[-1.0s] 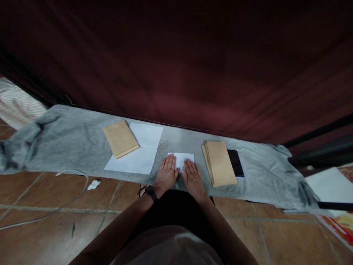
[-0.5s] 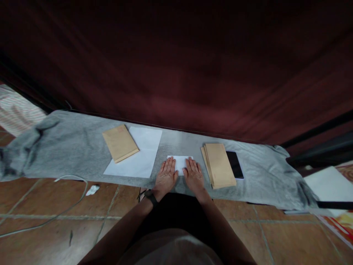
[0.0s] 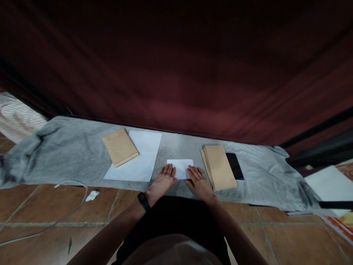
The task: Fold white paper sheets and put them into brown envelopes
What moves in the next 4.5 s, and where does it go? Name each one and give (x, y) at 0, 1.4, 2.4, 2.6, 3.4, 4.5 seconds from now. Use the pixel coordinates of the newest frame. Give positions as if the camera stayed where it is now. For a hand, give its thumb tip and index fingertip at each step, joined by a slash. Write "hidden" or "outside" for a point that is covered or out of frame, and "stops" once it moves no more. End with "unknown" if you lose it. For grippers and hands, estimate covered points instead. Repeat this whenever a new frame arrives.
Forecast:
left hand: (173, 178)/(177, 171) (169, 160)/(169, 154) (181, 179)/(178, 166) (180, 181)/(179, 168) (178, 188)/(180, 174) (174, 170)/(173, 160)
right hand: (187, 181)/(187, 170) (192, 160)/(193, 155) (186, 173)/(186, 163) (188, 175)/(189, 164) (184, 182)/(185, 170) (183, 168)/(183, 159)

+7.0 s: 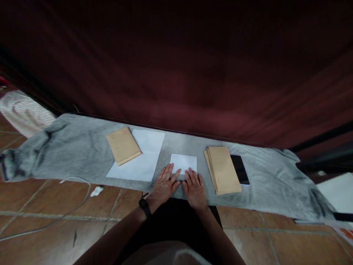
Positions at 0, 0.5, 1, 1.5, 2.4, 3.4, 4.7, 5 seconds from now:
left hand: (178, 183)/(181, 171) (188, 175)/(189, 165) (181, 165)/(180, 157) (179, 157)/(182, 156) (184, 179)/(185, 170) (186, 180)/(184, 166) (184, 182)/(185, 169) (182, 186)/(180, 171)
right hand: (184, 183)/(184, 172) (187, 184)/(188, 174) (187, 184)/(188, 172) (191, 182)/(191, 171) (189, 180)/(188, 170) (191, 177)/(192, 166) (187, 184)/(188, 172) (189, 184)/(191, 172)

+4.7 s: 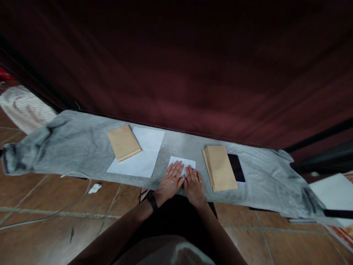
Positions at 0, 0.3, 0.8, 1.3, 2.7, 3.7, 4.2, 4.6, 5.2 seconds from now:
left hand: (182, 178)/(183, 166) (180, 182)/(179, 168) (179, 181)/(181, 168) (173, 182)/(173, 169) (179, 171)/(176, 159) (180, 174)/(176, 160) (179, 173)/(174, 160) (172, 174)/(170, 162) (179, 187)/(178, 173)
right hand: (185, 180)/(186, 169) (187, 180)/(189, 169) (184, 182)/(186, 170) (191, 182)/(193, 171) (186, 173)/(189, 163) (188, 176)/(191, 165) (181, 181)/(186, 169) stops

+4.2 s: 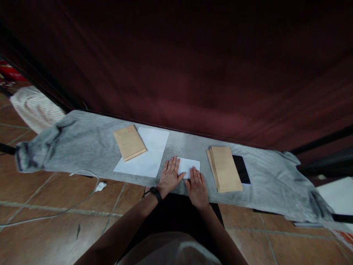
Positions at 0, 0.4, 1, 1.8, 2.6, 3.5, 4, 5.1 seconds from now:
brown envelope: (130, 142) (130, 142) (130, 142) (130, 142) (128, 142) (125, 141) (160, 164) (173, 181)
left hand: (184, 173)/(179, 160) (177, 174)/(175, 162) (184, 188)/(184, 173) (176, 187)/(178, 174) (130, 159)/(131, 157) (133, 156)/(130, 159) (177, 186)/(180, 181) (178, 192)/(182, 171)
right hand: (187, 182)/(191, 169) (187, 182)/(192, 169) (187, 183)/(192, 170) (187, 184)/(188, 172) (189, 185)/(192, 172) (190, 183)/(191, 172) (177, 174)/(175, 170) (198, 184)/(193, 182)

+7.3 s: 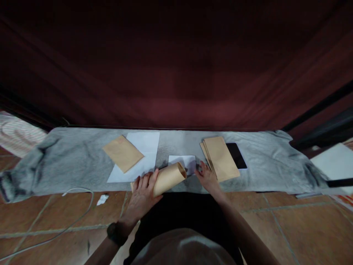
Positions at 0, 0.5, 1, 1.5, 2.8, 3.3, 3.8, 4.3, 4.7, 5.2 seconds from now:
folded white paper: (183, 163) (182, 164) (178, 166) (180, 164) (190, 162) (191, 164) (193, 163) (194, 162) hidden hidden
brown envelope: (159, 182) (150, 182) (146, 183) (146, 182) (166, 174) (168, 174) (168, 174) stops
left hand: (157, 192)/(156, 171) (149, 193)/(149, 171) (146, 193)/(142, 173) (147, 193)/(142, 172) (165, 184)/(165, 163) (168, 183)/(170, 164) (167, 184)/(173, 166) (168, 188)/(172, 166) (165, 186)/(172, 165) (168, 184)/(172, 164)
right hand: (195, 171)/(198, 162) (190, 169)/(196, 163) (190, 166)/(190, 160) (195, 164)/(193, 163) (189, 169)/(185, 171) (190, 169)/(187, 171) (191, 168)/(189, 170) (192, 168)/(190, 173) (189, 172)/(186, 176) (190, 172)/(190, 168)

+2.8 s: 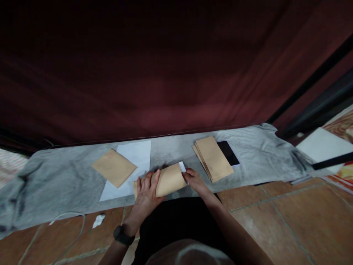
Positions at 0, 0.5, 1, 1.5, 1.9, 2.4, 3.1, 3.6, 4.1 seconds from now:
brown envelope: (161, 183) (162, 183) (163, 182) (167, 182) (165, 183) (166, 181) (173, 161) stops
left hand: (161, 193)/(158, 172) (163, 192)/(163, 172) (164, 193)/(166, 173) (164, 196)/(166, 173) (161, 195)/(165, 172) (164, 192)/(166, 171) (176, 179)/(176, 176) (177, 173)/(176, 173) (169, 173)/(166, 167)
right hand: (183, 173)/(180, 177) (184, 173)/(182, 176) (185, 173)/(184, 175) (186, 173)/(185, 178) (183, 177)/(181, 182) (185, 177)/(184, 172) (185, 173)/(185, 169) (188, 174)/(189, 170) (186, 176)/(181, 170)

